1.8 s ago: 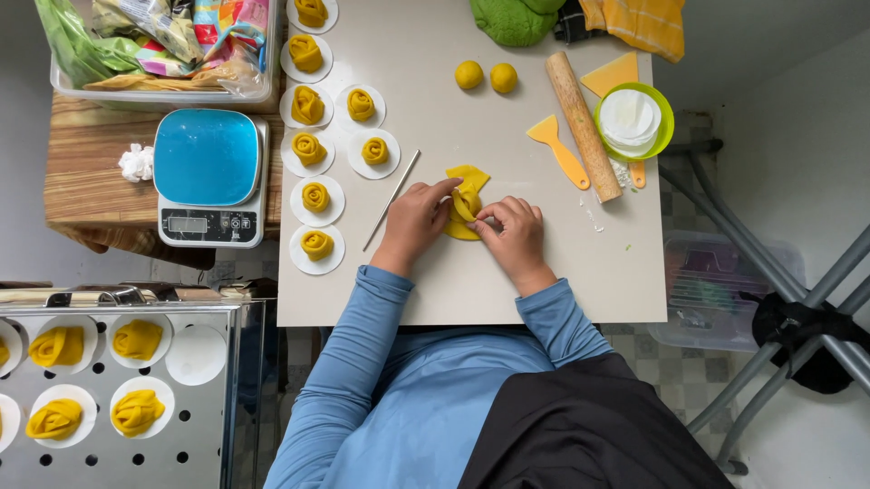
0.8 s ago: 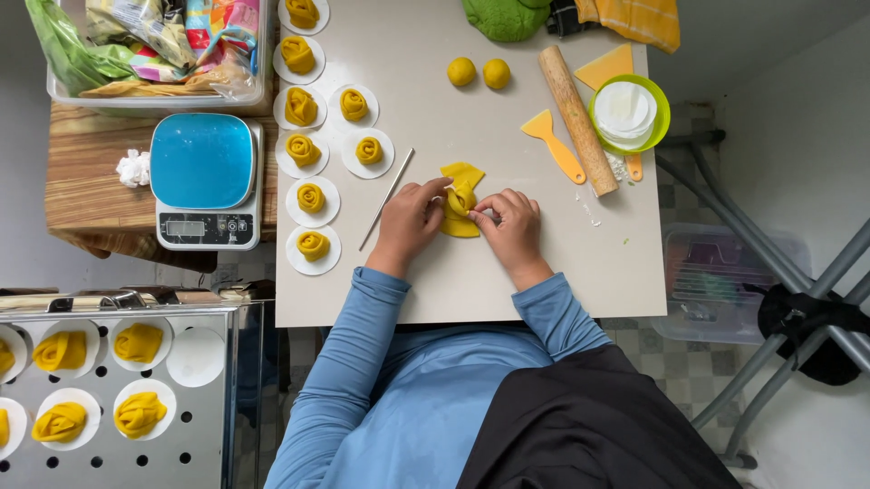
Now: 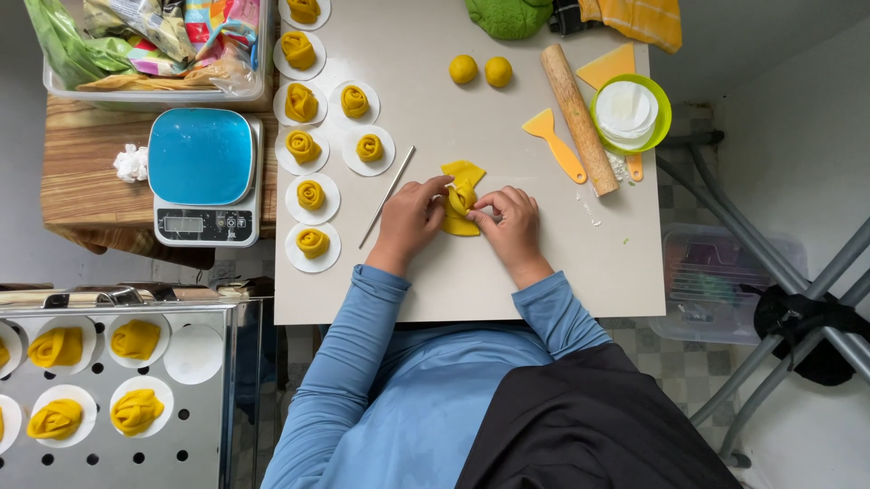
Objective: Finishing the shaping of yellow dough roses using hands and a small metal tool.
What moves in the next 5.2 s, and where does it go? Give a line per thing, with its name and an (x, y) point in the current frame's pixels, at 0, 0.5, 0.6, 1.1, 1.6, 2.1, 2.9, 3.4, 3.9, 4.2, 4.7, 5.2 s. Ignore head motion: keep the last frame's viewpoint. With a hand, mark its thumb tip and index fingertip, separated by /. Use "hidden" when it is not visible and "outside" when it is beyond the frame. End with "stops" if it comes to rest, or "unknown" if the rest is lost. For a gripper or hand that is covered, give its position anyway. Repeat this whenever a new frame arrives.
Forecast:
thin metal rod: (387, 197) (387, 197) (387, 197) (387, 197) (387, 197) (387, 197) (387, 197) (387, 197) (386, 193) (392, 200) (536, 174) (527, 197)
left hand: (438, 201)/(449, 182) (438, 201)/(448, 183) (438, 201)/(448, 183) (435, 202)/(447, 181) (437, 203)/(451, 180) (437, 205)/(450, 178) (438, 204)/(447, 178) (437, 209)/(445, 174) (373, 251)/(355, 218) (378, 256)/(355, 226) (432, 218)/(423, 182) (437, 182)/(440, 152)
right hand: (464, 213)/(479, 210) (468, 209)/(477, 208) (468, 208)/(478, 207) (467, 210)/(479, 211) (468, 207)/(481, 209) (467, 206)/(481, 208) (467, 209)/(481, 209) (486, 198)/(485, 200) (380, 200)/(377, 200) (363, 201)/(363, 201) (537, 176)/(549, 157) (519, 204)/(517, 196)

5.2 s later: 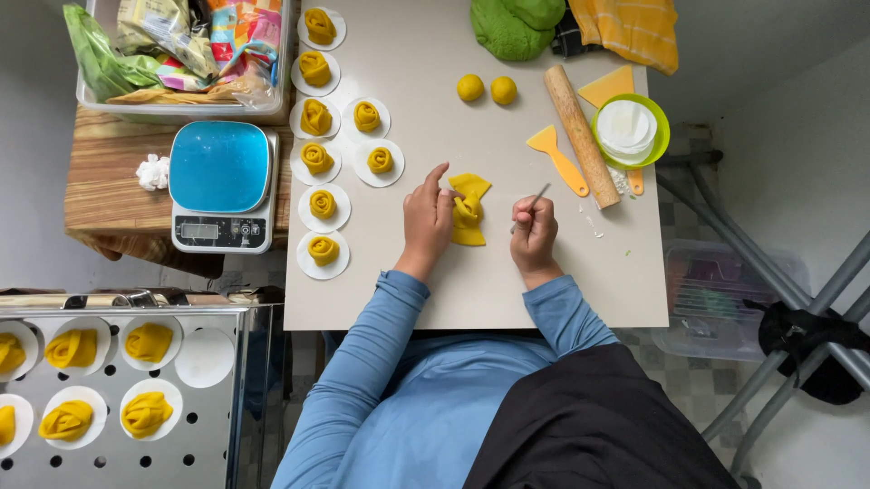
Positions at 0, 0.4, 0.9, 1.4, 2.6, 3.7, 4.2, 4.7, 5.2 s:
thin metal rod: (530, 208) (532, 217) (511, 223) (507, 222) (504, 227) (496, 240) (493, 248) (505, 251) (478, 188)
right hand: (523, 214)/(521, 207) (520, 225)/(522, 214) (496, 229)/(501, 220) (495, 227)/(499, 222) (493, 231)/(496, 227) (474, 240)/(479, 238) (469, 239)/(474, 239) (491, 249)/(493, 240) (497, 190)/(481, 184)

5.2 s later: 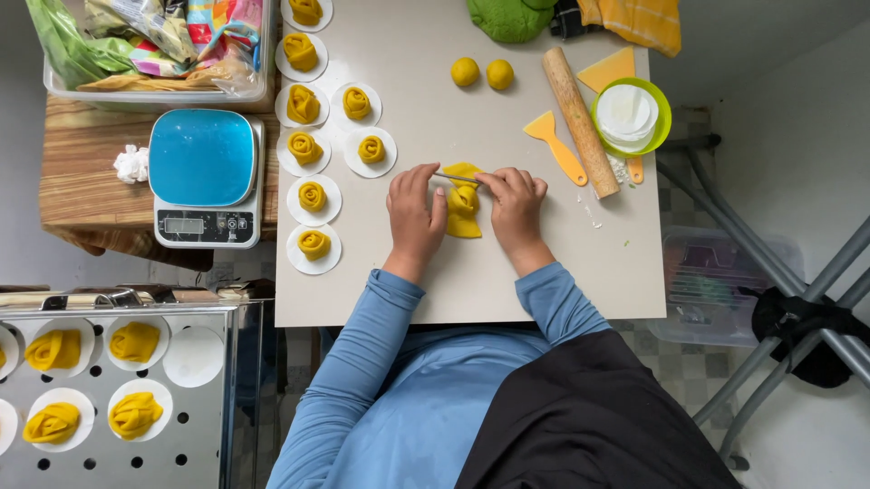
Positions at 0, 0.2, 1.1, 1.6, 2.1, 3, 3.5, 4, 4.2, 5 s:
thin metal rod: (473, 181) (474, 173) (532, 183) (495, 170) (494, 164) (485, 157) (485, 156) (482, 153) (479, 152) (476, 164)
left hand: (438, 192)/(436, 164) (429, 189)/(434, 166) (448, 189)/(448, 170) (463, 197)/(452, 170) (470, 226)/(445, 184) (473, 218)/(440, 172) (478, 231)/(442, 177) (476, 221)/(438, 172) (474, 217)/(436, 171) (473, 224)/(446, 179)
right hand: (493, 182)/(476, 176) (481, 167)/(465, 168) (513, 183)/(506, 180) (491, 168)/(487, 167) (489, 197)/(472, 170) (474, 185)/(459, 151) (478, 193)/(460, 165) (463, 185)/(444, 160) (465, 179)/(444, 156) (479, 166)/(474, 161)

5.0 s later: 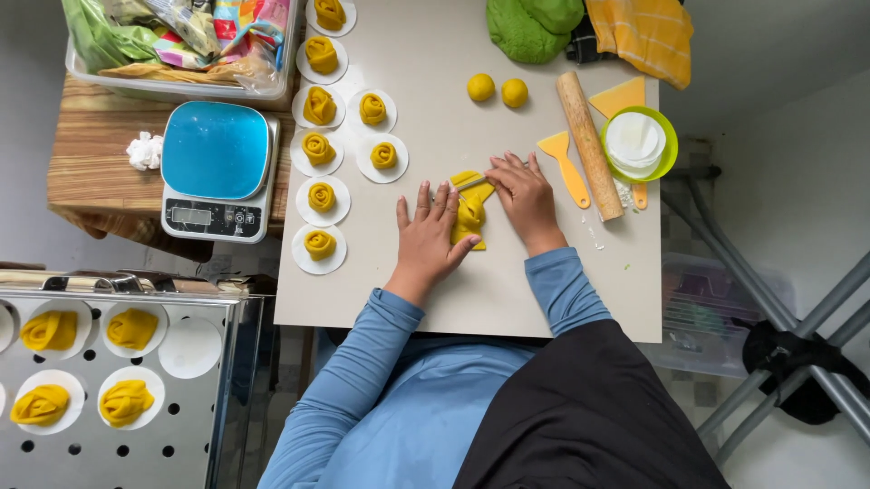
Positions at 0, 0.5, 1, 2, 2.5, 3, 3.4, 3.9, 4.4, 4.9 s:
left hand: (480, 236)/(455, 190) (481, 227)/(450, 182) (481, 212)/(448, 167) (481, 213)/(446, 164) (479, 232)/(448, 184) (479, 217)/(445, 171) (480, 204)/(444, 155) (480, 218)/(445, 167) (481, 232)/(446, 180) (481, 246)/(447, 191)
right hand: (489, 180)/(485, 174) (499, 202)/(487, 172) (492, 193)/(483, 161) (490, 191)/(480, 159) (493, 213)/(486, 180) (488, 192)/(485, 165) (483, 177)/(478, 152) (486, 191)/(481, 166) (487, 204)/(484, 176) (487, 223)/(489, 192)

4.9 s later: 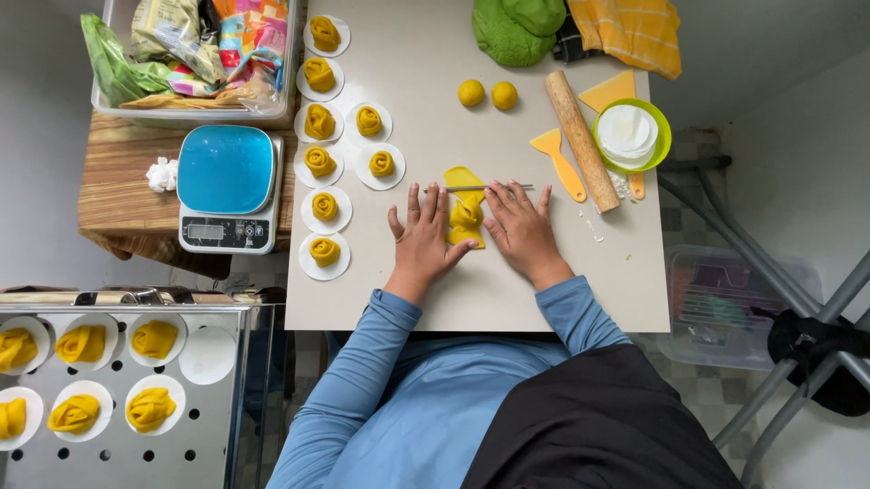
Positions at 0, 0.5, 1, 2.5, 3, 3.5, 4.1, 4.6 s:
thin metal rod: (480, 187) (480, 199) (504, 224) (516, 210) (517, 212) (518, 204) (524, 193) (533, 194)
left hand: (478, 242)/(444, 192) (475, 230)/(451, 183) (475, 232)/(472, 184) (430, 200)/(434, 162) (427, 201)/(433, 162) (428, 201)/(433, 160) (425, 199)/(432, 160) (427, 181)/(434, 163)
right hand: (484, 220)/(485, 191) (503, 212)/(510, 213) (531, 256)/(534, 258) (458, 231)/(479, 184) (459, 226)/(473, 183) (459, 231)/(473, 180) (470, 202)/(489, 159) (488, 186)/(489, 177)

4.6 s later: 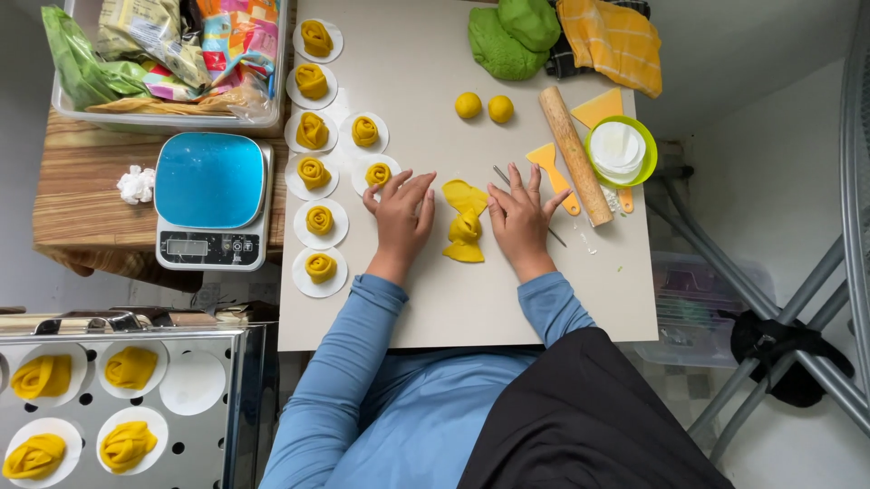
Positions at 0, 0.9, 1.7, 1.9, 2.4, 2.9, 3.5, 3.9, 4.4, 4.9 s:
left hand: (430, 194)/(436, 175) (460, 181)/(462, 175) (466, 185)/(464, 184) (466, 186)/(470, 181) (458, 204)/(468, 187) (456, 215)/(465, 190) (465, 217)/(467, 188) (469, 209)/(468, 194) (454, 207)/(456, 194) (448, 216)/(448, 192)
right hand: (489, 199)/(489, 189) (489, 196)/(488, 186) (480, 196)/(479, 186) (479, 196)/(484, 197) (485, 207)/(486, 207) (484, 217)/(482, 210) (486, 226)/(486, 213) (485, 218)/(486, 217) (491, 215)/(491, 211) (499, 215)/(492, 206)

